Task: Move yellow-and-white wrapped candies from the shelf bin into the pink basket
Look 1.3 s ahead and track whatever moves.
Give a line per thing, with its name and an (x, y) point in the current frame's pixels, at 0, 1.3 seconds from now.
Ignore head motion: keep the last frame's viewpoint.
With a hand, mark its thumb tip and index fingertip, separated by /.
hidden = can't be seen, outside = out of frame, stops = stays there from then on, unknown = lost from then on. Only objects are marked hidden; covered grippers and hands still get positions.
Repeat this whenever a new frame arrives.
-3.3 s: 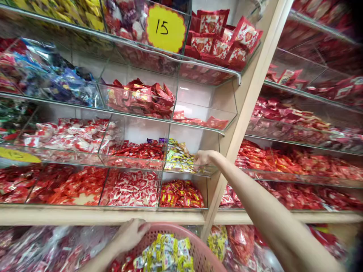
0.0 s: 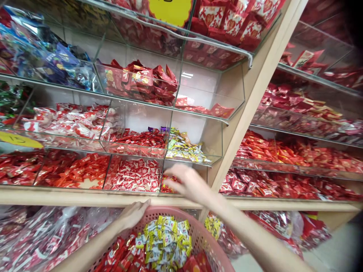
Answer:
pink perforated plastic basket: (162, 246) (163, 236)
right hand: (165, 182)/(164, 178) (201, 155)/(200, 153)

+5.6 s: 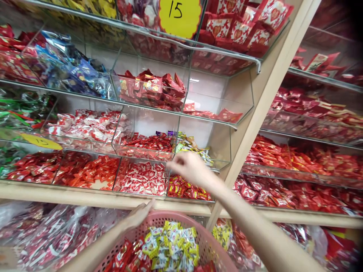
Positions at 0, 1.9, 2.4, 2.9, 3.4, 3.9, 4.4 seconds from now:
pink perforated plastic basket: (166, 247) (168, 235) (170, 237) (169, 237) (169, 234) stops
right hand: (169, 165)/(173, 170) (179, 151)/(188, 151) (193, 160)/(195, 158) unknown

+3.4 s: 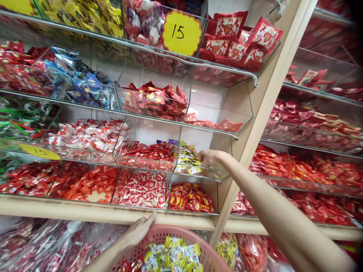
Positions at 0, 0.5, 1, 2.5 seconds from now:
pink perforated plastic basket: (170, 253) (170, 253) (171, 252) outside
right hand: (203, 170)/(198, 164) (207, 166)/(205, 164) (199, 177)/(199, 172) unknown

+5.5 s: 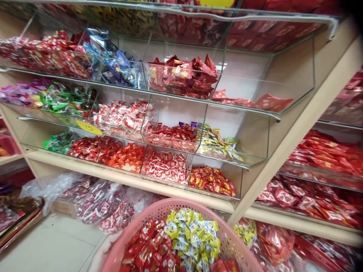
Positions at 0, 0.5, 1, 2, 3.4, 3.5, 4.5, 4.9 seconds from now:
pink perforated plastic basket: hidden (174, 244) (180, 237) (185, 215) stops

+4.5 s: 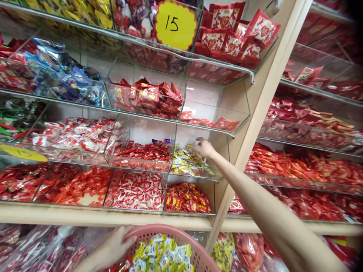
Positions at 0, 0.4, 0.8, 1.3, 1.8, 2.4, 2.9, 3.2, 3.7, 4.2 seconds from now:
right hand: (192, 148)/(197, 141) (173, 170)/(181, 164) (186, 165)/(188, 165) (190, 168)/(191, 167) (189, 178)/(193, 169) (189, 173)/(196, 169) (187, 160)/(186, 164) (182, 162)/(180, 167) (197, 169)/(200, 167) (196, 179)/(198, 171)

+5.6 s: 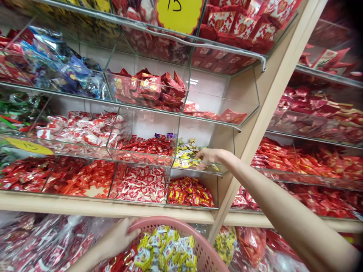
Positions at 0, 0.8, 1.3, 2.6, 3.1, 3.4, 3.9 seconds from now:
pink perforated plastic basket: (163, 249) outside outside (158, 255) (163, 244) (164, 240) (163, 238)
small bunch of yellow-and-white wrapped candies: (201, 161) (213, 197) (181, 230) hidden hidden hidden hidden
right hand: (198, 172)/(199, 165) (211, 207)/(206, 199) (182, 242)/(180, 230) (187, 253)/(181, 231) (183, 151)/(191, 151) (179, 154)/(189, 153) (182, 158)/(190, 157)

